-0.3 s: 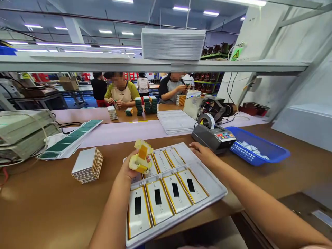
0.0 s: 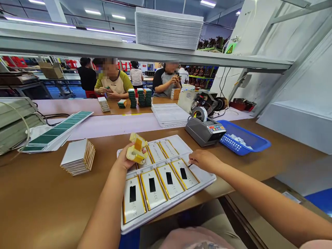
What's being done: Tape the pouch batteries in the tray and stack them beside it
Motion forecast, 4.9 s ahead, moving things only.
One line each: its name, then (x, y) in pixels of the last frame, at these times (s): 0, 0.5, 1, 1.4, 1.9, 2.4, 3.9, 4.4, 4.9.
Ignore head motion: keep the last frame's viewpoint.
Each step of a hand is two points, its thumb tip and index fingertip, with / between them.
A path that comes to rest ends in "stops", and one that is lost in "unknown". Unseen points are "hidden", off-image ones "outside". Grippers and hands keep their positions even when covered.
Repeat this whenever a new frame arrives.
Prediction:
yellow plastic battery jig: (137, 149) (138, 149) (134, 150) (131, 153) (130, 151) (128, 155) (108, 146) (74, 149) (76, 139)
thin black pry tool: (190, 165) (192, 166) (171, 151) (156, 141) (172, 144) hidden hidden hidden hidden
pouch battery with black tape: (184, 174) (184, 174) (156, 146) (132, 150) (129, 148) (129, 150) hidden hidden hidden
yellow-edged silver pouch battery: (169, 147) (169, 147) (169, 147) (169, 147) (169, 147) (149, 139) (109, 144) hidden hidden
pouch battery with black tape: (170, 180) (170, 180) (170, 180) (170, 180) (170, 180) (170, 180) (174, 169) (170, 174) (170, 174)
left hand: (136, 143)/(140, 143) (137, 144)/(141, 144) (127, 141)/(139, 140) (118, 141)/(133, 139) (116, 140)/(130, 138) (113, 143)/(132, 140) (110, 138)/(110, 136) (85, 149)/(74, 144) (86, 142)/(74, 135)
right hand: (189, 161)/(192, 163) (188, 159)/(193, 165) (158, 141)/(160, 146) (155, 138)/(160, 140) (172, 142)/(173, 145) (147, 136)/(148, 139) (175, 162)/(179, 168) (175, 164)/(176, 171) (175, 165)/(177, 172)

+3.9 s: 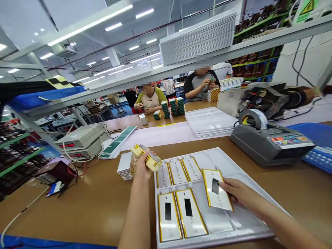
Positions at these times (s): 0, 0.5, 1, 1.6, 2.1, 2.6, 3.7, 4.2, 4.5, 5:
yellow plastic battery jig: (146, 158) (126, 158) (126, 151) (162, 168) (160, 166) (161, 166) (159, 167) (159, 166) (145, 157) (127, 155)
thin black pry tool: hidden hidden hidden hidden (197, 161) hidden (201, 205) hidden hidden hidden
pouch battery with black tape: (217, 189) (214, 192) (215, 193) (166, 156) (160, 159) (160, 159) hidden hidden hidden hidden
yellow-edged silver pouch battery: (192, 168) (192, 168) (192, 168) (192, 168) (192, 168) (190, 168) (159, 161) (161, 162) hidden hidden
pouch battery with black tape: (189, 211) (189, 211) (189, 211) (189, 211) (189, 211) (189, 211) (189, 211) (199, 197) (207, 190) (209, 192)
left hand: (148, 152)/(148, 150) (132, 158)/(125, 154) (132, 154)/(125, 148) (153, 154)/(164, 151) (147, 155)/(161, 151) (147, 156)/(161, 151) (156, 157)/(162, 153) (156, 157)/(161, 155) (150, 153)/(144, 145) (133, 155)/(125, 153)
right hand: (215, 183)/(222, 191) (216, 184)/(219, 193) (216, 185)/(220, 195) (169, 154)/(168, 156) (199, 157)/(201, 159) (194, 160)/(200, 166) (204, 200)/(208, 205) (196, 191)/(206, 198) (208, 183)/(212, 191) (210, 184)/(209, 191)

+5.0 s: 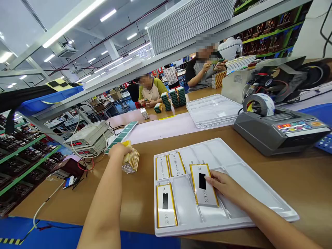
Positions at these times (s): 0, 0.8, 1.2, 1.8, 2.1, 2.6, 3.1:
yellow plastic battery jig: (126, 151) (140, 147) (156, 158) (151, 160) (151, 160) (151, 161) (156, 165)
pouch battery with black tape: (203, 184) (202, 183) (165, 150) (150, 155) (149, 155) (149, 156) hidden
yellow-edged silver pouch battery: (176, 164) (176, 164) (176, 164) (176, 164) (176, 164) (173, 165) (152, 157)
left hand: (132, 151)/(125, 149) (138, 143)/(136, 137) (147, 150)/(161, 147) (137, 152)/(150, 147) (138, 151)/(150, 149) (138, 152)/(150, 149) (140, 152)/(154, 147)
right hand: (204, 177)/(204, 183) (201, 176)/(206, 183) (167, 147)/(167, 150) (184, 157)/(186, 158) (187, 158)/(189, 161) (178, 160)/(181, 163) (156, 152)/(155, 153)

